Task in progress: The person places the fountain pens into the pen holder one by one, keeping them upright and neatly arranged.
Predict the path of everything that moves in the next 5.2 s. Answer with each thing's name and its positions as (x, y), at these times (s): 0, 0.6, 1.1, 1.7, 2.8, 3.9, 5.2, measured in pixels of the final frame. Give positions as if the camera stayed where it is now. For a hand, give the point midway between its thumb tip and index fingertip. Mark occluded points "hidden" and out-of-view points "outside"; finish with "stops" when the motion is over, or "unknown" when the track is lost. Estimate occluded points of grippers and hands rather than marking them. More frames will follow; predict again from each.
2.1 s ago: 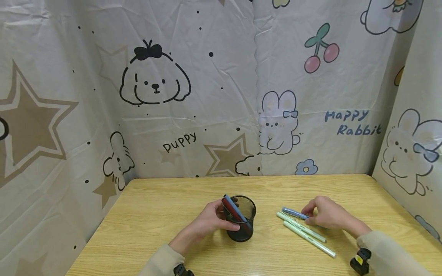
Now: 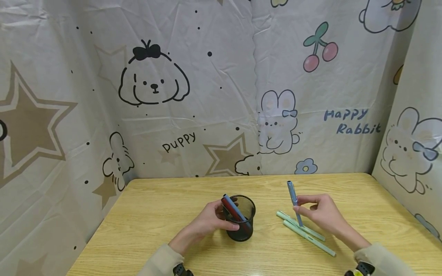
blue fountain pen: (296, 204) (291, 204) (287, 204) (277, 202) (255, 191) (246, 196) (237, 209)
right hand: (291, 202) (286, 202) (283, 203) (273, 201) (251, 192) (243, 194) (263, 189)

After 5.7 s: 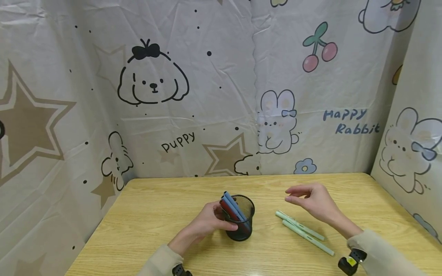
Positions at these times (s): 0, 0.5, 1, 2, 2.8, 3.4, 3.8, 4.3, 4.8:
light green fountain pen: (300, 225) (300, 225) (300, 225) (303, 225) (308, 225) stops
right hand: (283, 193) (294, 205) (300, 216) (306, 225) (303, 224) stops

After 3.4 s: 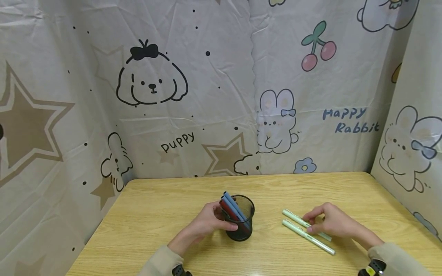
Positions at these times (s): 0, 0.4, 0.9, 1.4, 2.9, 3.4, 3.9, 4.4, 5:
light green fountain pen: (307, 225) (307, 225) (307, 225) (308, 224) (307, 223) (306, 218) (303, 216) (298, 215) (294, 213)
right hand: (301, 224) (301, 224) (301, 224) (301, 224) (301, 223) (299, 217) (297, 214) (293, 213) (289, 212)

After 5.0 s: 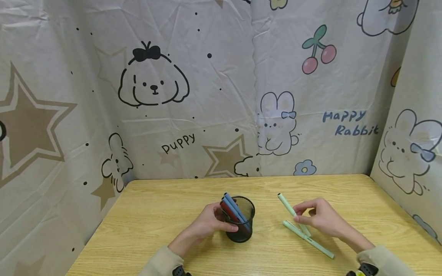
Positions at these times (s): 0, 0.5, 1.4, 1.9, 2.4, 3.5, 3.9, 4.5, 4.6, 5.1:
light green fountain pen: (294, 215) (289, 212) (278, 209) (274, 206) (269, 199) (254, 191) (249, 193) (247, 196) stops
right hand: (289, 213) (285, 211) (275, 209) (271, 204) (266, 199) (251, 193) (245, 192) stops

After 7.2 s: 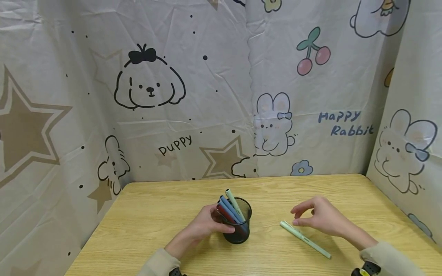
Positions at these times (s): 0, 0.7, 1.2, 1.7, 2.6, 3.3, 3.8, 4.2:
right hand: (288, 216) (298, 231) (300, 237) stops

